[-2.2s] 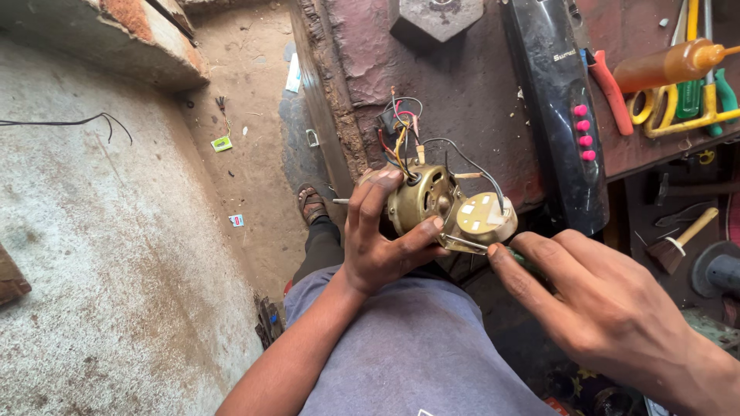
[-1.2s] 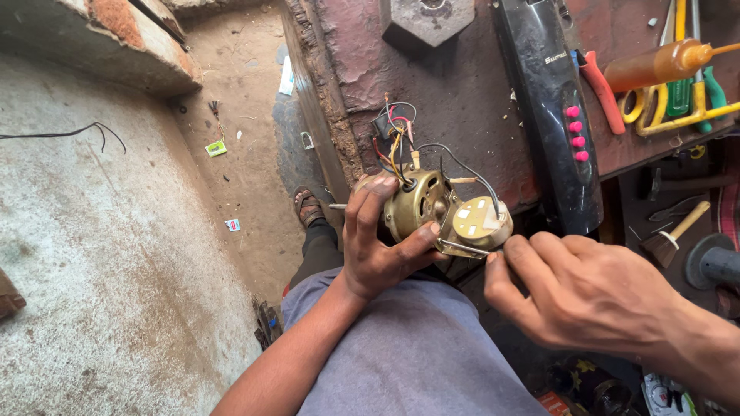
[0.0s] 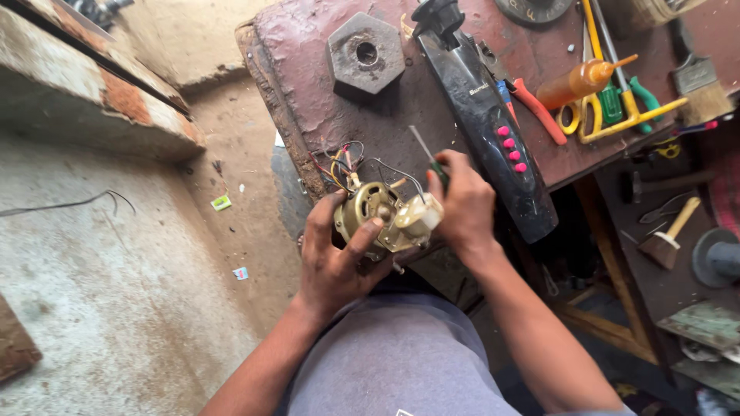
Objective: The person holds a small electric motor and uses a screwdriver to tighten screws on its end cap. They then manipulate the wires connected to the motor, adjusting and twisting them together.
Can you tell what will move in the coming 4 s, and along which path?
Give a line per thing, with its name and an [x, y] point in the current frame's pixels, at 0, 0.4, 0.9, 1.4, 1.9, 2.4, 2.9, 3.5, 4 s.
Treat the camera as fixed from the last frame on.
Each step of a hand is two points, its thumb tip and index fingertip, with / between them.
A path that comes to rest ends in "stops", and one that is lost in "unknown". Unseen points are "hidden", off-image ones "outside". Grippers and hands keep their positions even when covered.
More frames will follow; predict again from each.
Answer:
brass-coloured electric motor: [372, 216] [399, 200] [411, 185] [413, 189] [418, 188] [416, 184] [410, 185] stops
small black capacitor with wires: [327, 169] [354, 158] [360, 150] stops
left hand: [399, 256]/[377, 221] [427, 235]/[426, 196] [431, 215]/[434, 162] [436, 212]/[399, 146] [438, 212]/[405, 147] [435, 210]/[401, 146] stops
right hand: [431, 172]/[441, 154] [457, 205]/[462, 176] [455, 147]/[460, 117] [431, 141]/[419, 117] [446, 117]/[429, 109] [408, 146]/[386, 135] [429, 91]/[422, 80] [461, 101]/[442, 93] [428, 161]/[419, 146]

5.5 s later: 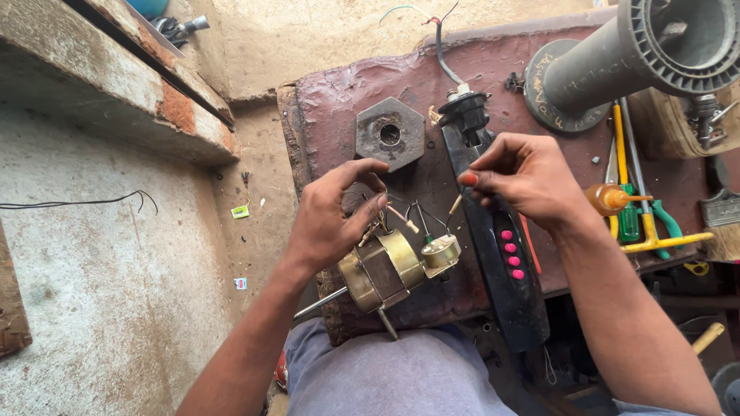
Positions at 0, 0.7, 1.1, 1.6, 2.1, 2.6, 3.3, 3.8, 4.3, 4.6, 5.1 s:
left hand: [384, 199]/[383, 165] [410, 183]/[383, 138] [410, 195]/[392, 160] [456, 149]/[457, 137] [452, 140]/[449, 129] [420, 138]/[419, 127] [403, 210]/[410, 196] [399, 232]/[412, 219] [399, 232]/[407, 220] [396, 232]/[406, 217] [390, 231]/[399, 217]
right hand: [469, 176]/[470, 172] [432, 170]/[432, 156] [434, 166]/[431, 155] [474, 140]/[481, 105] [494, 133]/[497, 129] [384, 230]/[397, 209] [413, 240]/[420, 228] [413, 242]/[418, 229] [419, 238]/[423, 233] [420, 234]/[416, 241] [408, 241]/[411, 225]

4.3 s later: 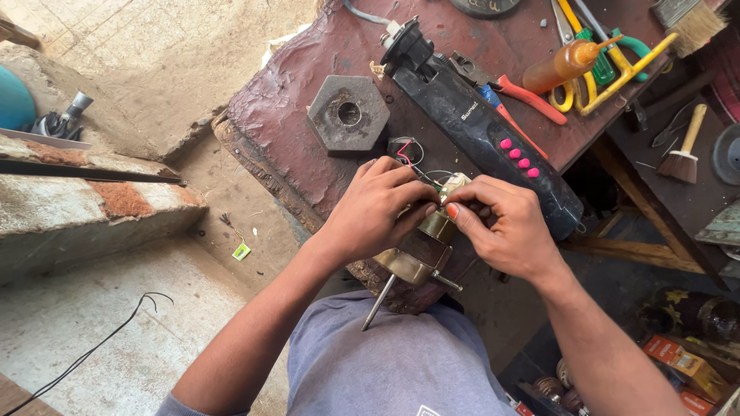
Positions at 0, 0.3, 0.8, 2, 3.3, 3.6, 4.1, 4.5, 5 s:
left hand: [432, 213]/[432, 198] [429, 214]/[432, 197] [422, 217]/[424, 200] [419, 213]/[419, 193] [414, 205]/[412, 188] [402, 197]/[396, 177] [312, 222]/[310, 213] [346, 214]/[337, 201] [389, 210]/[384, 175]
right hand: [452, 208]/[452, 201] [446, 202]/[445, 209] [445, 217]/[442, 203] [440, 212]/[446, 204] [432, 205]/[431, 196] [435, 194]/[435, 198] [470, 195]/[481, 189] [468, 195]/[471, 180] [454, 168]/[446, 140]

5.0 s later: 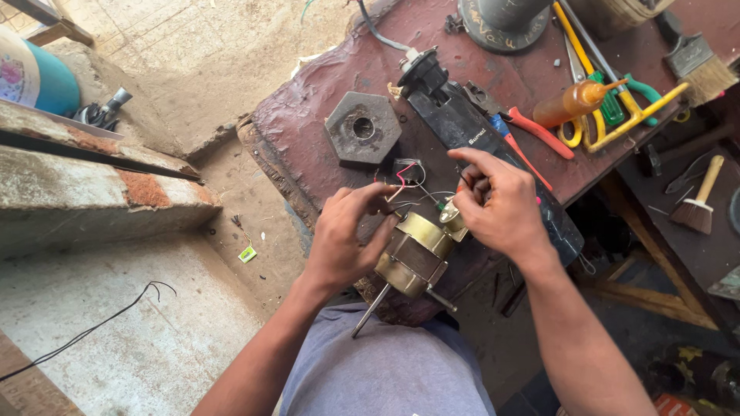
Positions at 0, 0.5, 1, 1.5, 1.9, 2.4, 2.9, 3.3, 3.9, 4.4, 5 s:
small black capacitor with wires: [405, 170] [405, 170] [404, 163] [416, 149] [420, 124] [369, 157] [345, 138] [354, 123] [370, 121] [376, 127] [368, 145]
left hand: [393, 219]/[391, 185] [383, 190]/[368, 174] [385, 203]/[375, 188] [378, 213]/[369, 202] [384, 193]/[368, 166] [379, 174]/[371, 137] [356, 151]/[345, 126] [365, 137]/[350, 105] [382, 88]/[387, 82] [381, 118]/[384, 110] [422, 199]/[421, 185]
right hand: [459, 186]/[454, 159] [472, 159]/[470, 144] [416, 176]/[394, 155] [417, 155]/[417, 138] [418, 144]/[420, 111] [416, 182]/[406, 119] [453, 119]/[467, 112] [448, 130]/[442, 130] [406, 190]/[411, 179] [397, 212]/[404, 196] [440, 218]/[446, 209]

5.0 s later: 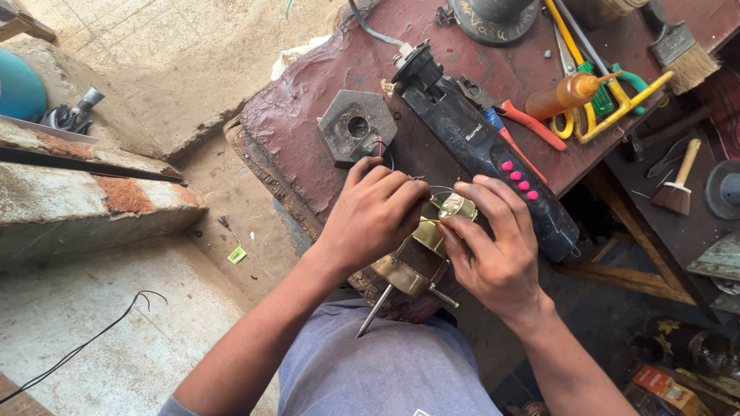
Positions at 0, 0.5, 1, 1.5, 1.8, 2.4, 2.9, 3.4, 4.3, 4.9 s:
left hand: [425, 205]/[423, 191] [424, 218]/[434, 184] [428, 215]/[431, 200] [425, 218]/[432, 199] [430, 220]/[436, 201] [429, 228]/[438, 206] [426, 227]/[438, 207] [427, 224]/[438, 209] [424, 224]/[433, 204] [426, 223]/[437, 202]
right hand: [444, 224]/[450, 215] [450, 211]/[453, 202] [450, 213]/[451, 208] [450, 212]/[448, 205] [453, 209]/[451, 206] [453, 218]/[456, 207] [443, 227]/[447, 211] [446, 214]/[444, 216] [445, 227]/[455, 211] [447, 224]/[453, 210]

